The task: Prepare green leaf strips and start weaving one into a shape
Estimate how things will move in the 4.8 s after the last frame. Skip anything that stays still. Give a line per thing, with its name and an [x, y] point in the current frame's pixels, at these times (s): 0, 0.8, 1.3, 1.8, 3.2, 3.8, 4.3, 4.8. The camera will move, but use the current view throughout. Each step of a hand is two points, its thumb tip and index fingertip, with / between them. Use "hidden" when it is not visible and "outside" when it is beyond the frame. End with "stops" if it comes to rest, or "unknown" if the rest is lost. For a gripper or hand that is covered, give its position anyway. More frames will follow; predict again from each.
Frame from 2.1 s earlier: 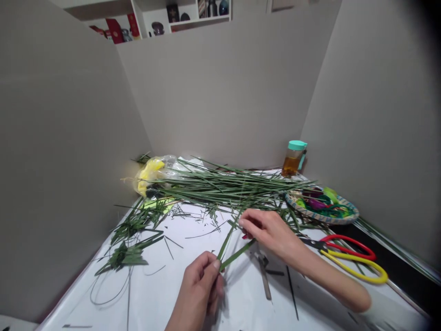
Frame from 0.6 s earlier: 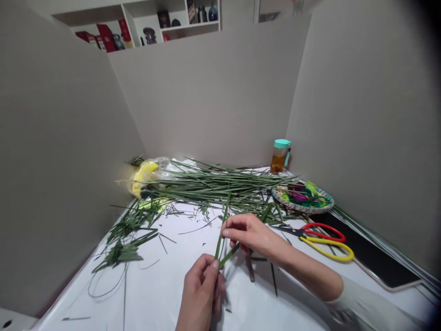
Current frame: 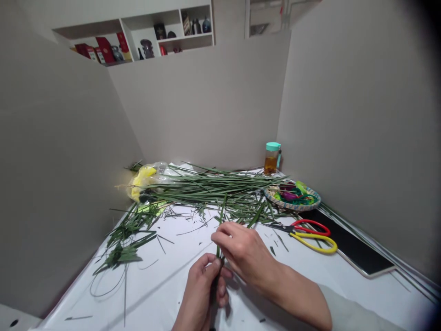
green palm leaf strip: [220, 257] [221, 270] [221, 277] [223, 278] [225, 272] stops
left hand: [226, 254]/[223, 270] [229, 260]/[228, 270] [227, 267]/[229, 269] [229, 273]/[230, 270] [226, 271]/[231, 271] [229, 270]/[234, 275] [225, 270]/[226, 265] [226, 268]/[228, 276]
right hand: [221, 242]/[215, 249] [222, 263]/[224, 260] [222, 268]/[226, 263] [223, 270]/[225, 264] [227, 258]/[231, 263] [227, 258]/[230, 263] [227, 260]/[229, 263] [226, 257]/[227, 260]

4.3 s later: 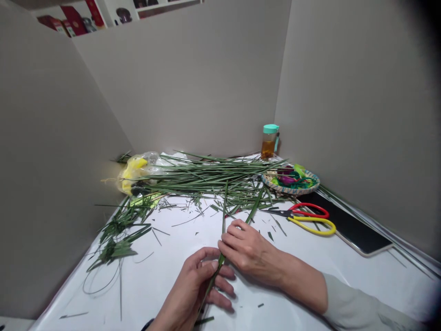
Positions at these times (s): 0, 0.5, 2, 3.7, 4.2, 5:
green palm leaf strip: [221, 261] [220, 260] [216, 250] [218, 226] [218, 226] [199, 232]
left hand: [222, 261]/[223, 255] [223, 259]/[225, 265] [218, 258]/[212, 267] [226, 230]/[229, 240] [227, 227]/[222, 237] [223, 248]/[228, 259]
right hand: [224, 249]/[226, 253] [223, 247]/[224, 250] [221, 232]/[216, 236] unknown

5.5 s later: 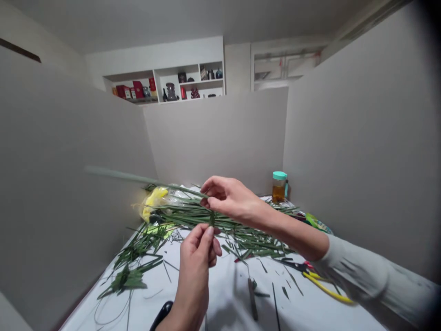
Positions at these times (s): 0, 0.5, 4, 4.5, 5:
green palm leaf strip: [212, 213] [235, 185] [232, 197] [232, 202] [239, 195]
left hand: [215, 224]/[216, 235] [233, 190]/[238, 196] [228, 190]/[231, 197] [233, 195]/[237, 199] [227, 197]/[232, 196]
right hand: [207, 202]/[201, 196] [253, 178]/[250, 180] unknown

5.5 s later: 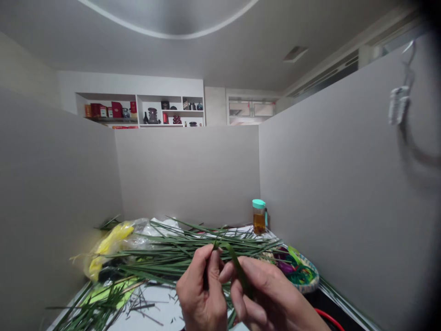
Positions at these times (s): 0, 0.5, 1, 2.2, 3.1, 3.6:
green palm leaf strip: [228, 250] [214, 258] [219, 257] [211, 240] stops
left hand: [217, 256]/[222, 251] [209, 248]/[214, 251] [220, 251]/[225, 260] [198, 245]/[202, 239] [202, 245]/[207, 240] [201, 247]/[204, 241]
right hand: [238, 260]/[228, 282] [227, 320]/[225, 321] unknown

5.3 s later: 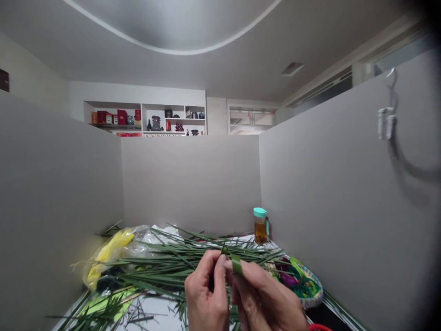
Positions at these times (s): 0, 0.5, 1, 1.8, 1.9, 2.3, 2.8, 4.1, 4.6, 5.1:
green palm leaf strip: [233, 261] [223, 246] [217, 254] [220, 239] [220, 239] [219, 238] [221, 236] [229, 230] [221, 241] [228, 246]
left hand: [224, 258]/[227, 272] [220, 253]/[221, 268] [219, 261]/[224, 262] [220, 259]/[225, 262] [220, 258]/[224, 262] [214, 255]/[219, 259] [215, 259]/[222, 257] [221, 257]/[229, 260] [219, 255]/[225, 255] [223, 258]/[225, 263]

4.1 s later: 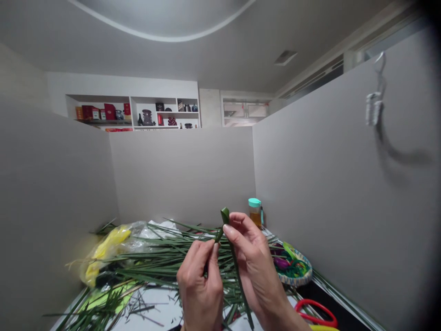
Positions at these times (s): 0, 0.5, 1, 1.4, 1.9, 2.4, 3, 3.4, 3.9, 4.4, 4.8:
green palm leaf strip: [224, 221] [216, 231] [222, 236] [227, 231] [235, 234] [225, 242] [229, 247] [223, 249] [226, 251] [240, 246] [242, 252]
left hand: [217, 247]/[224, 248] [214, 245]/[220, 244] [218, 247]/[220, 252] [218, 254]/[224, 249] [223, 261]/[230, 256] [224, 259]/[231, 252] [224, 257]/[230, 257] [221, 254]/[227, 259] [216, 251]/[219, 257] [235, 268]/[243, 267] [237, 268]/[245, 267]
right hand: [227, 224]/[228, 218] [217, 238]/[219, 236] [220, 242]/[222, 244] [225, 235]/[226, 232] [233, 237]/[235, 239] [237, 246]/[226, 241] [245, 256]/[242, 236] [248, 272]/[246, 259] [249, 276]/[240, 264] [253, 271]/[242, 259] [255, 269]/[249, 283]

